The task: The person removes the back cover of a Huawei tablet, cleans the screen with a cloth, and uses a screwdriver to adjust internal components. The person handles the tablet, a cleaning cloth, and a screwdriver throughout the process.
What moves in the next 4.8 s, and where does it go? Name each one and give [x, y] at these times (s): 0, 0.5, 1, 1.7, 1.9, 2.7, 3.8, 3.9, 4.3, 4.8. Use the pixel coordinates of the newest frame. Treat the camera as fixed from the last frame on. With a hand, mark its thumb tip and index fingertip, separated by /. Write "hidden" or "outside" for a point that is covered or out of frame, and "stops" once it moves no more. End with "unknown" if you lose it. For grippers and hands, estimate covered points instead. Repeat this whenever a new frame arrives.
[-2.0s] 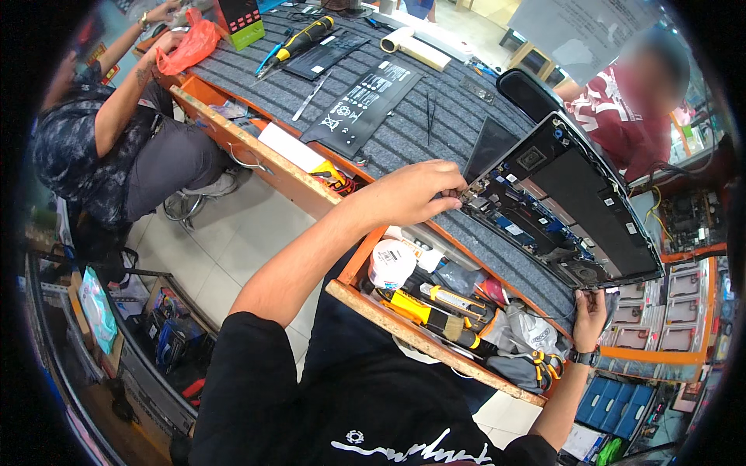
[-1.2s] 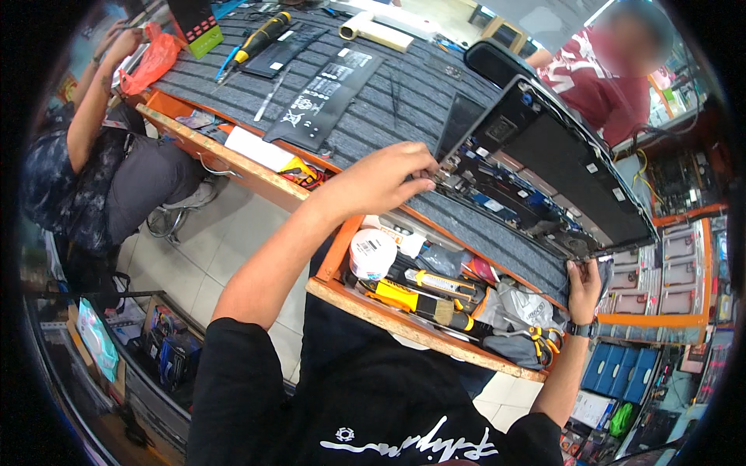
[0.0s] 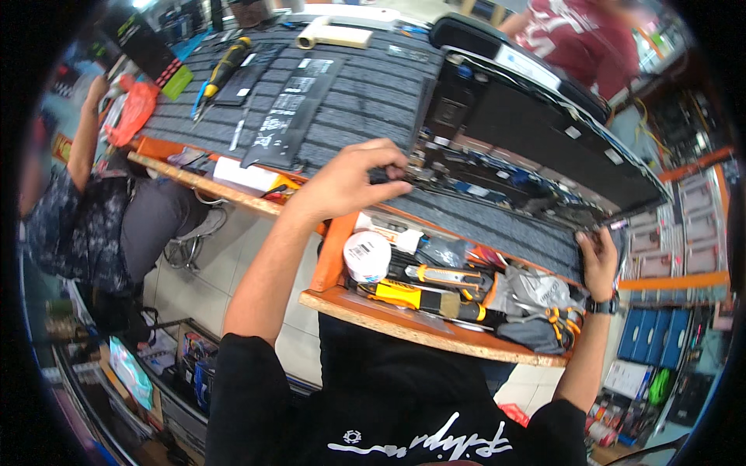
dark gray precision screwdriver: hidden hidden hidden hidden hidden hidden [601, 241] [601, 241] [611, 256] [545, 19]
left hand: [405, 190]/[397, 173] [409, 187]/[408, 172] [410, 186]/[407, 170] [406, 191]/[403, 181] [405, 197]/[405, 184] [368, 193]/[366, 189] [352, 179]/[355, 176] [352, 179]/[355, 176] [399, 190]/[392, 179] [415, 183]/[414, 171]
right hand: [580, 237]/[584, 237] [580, 236]/[582, 229] [586, 236]/[588, 225] [593, 19]/[588, 15] [527, 21]/[528, 16] [695, 211]/[686, 203] [636, 208]/[645, 200] [631, 226]/[635, 210] [614, 264]/[614, 247] [603, 58]/outside

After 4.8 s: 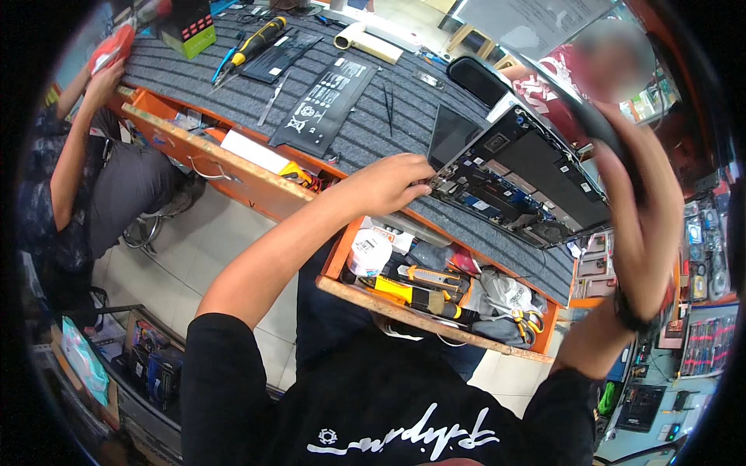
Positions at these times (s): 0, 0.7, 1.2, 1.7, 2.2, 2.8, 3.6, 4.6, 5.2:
dark gray precision screwdriver: [589, 119] hidden hidden hidden hidden [440, 27] [570, 280] [550, 258] [560, 261]
left hand: [428, 192]/[428, 182] [438, 191]/[439, 182] [439, 190]/[443, 180] [439, 191]/[442, 181] [438, 191]/[441, 181] [430, 189]/[432, 178] [383, 173]/[388, 163] stops
right hand: [612, 150]/[601, 110] [433, 51]/[435, 43] [435, 48]/[438, 41] [434, 49]/[434, 42] [434, 48]/[436, 41] [452, 23]/[452, 15] [569, 287]/[572, 275] [547, 250]/[551, 249] [553, 249]/[556, 246]

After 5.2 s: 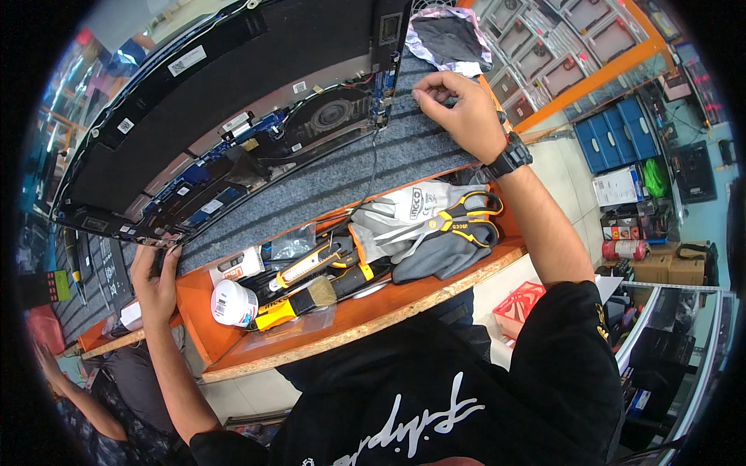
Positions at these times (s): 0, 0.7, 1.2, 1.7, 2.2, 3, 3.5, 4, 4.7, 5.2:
dark gray precision screwdriver: [446, 101] [430, 110] [433, 107] [434, 109] [428, 111] [480, 117] [447, 179] [428, 177] [418, 183] [419, 178]
right hand: [418, 99]/[419, 91] [418, 109]/[416, 98] [423, 109]/[424, 99] [423, 111]/[425, 102] [418, 116]/[421, 106] [482, 130]/[482, 110] [447, 199]/[457, 180] [427, 192]/[439, 175] [417, 199]/[430, 183] [416, 192]/[430, 179]

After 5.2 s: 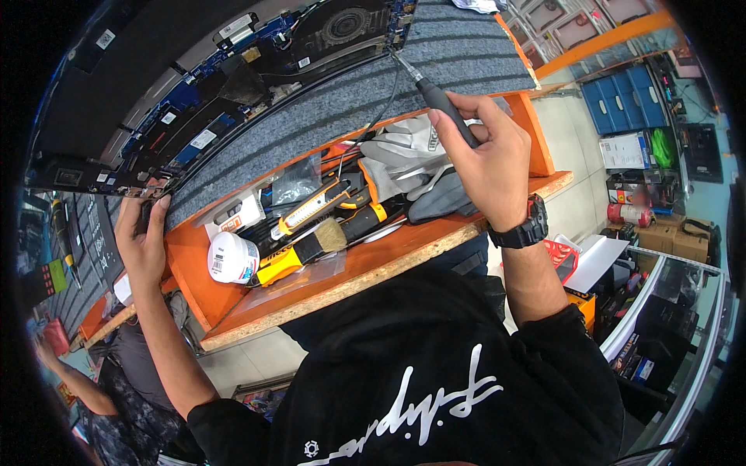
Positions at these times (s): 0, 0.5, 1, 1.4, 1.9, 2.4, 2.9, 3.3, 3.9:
dark gray precision screwdriver: [441, 104] [436, 95] [436, 100] [437, 99] [434, 91] [439, 96] [434, 93] [438, 98] [431, 90]

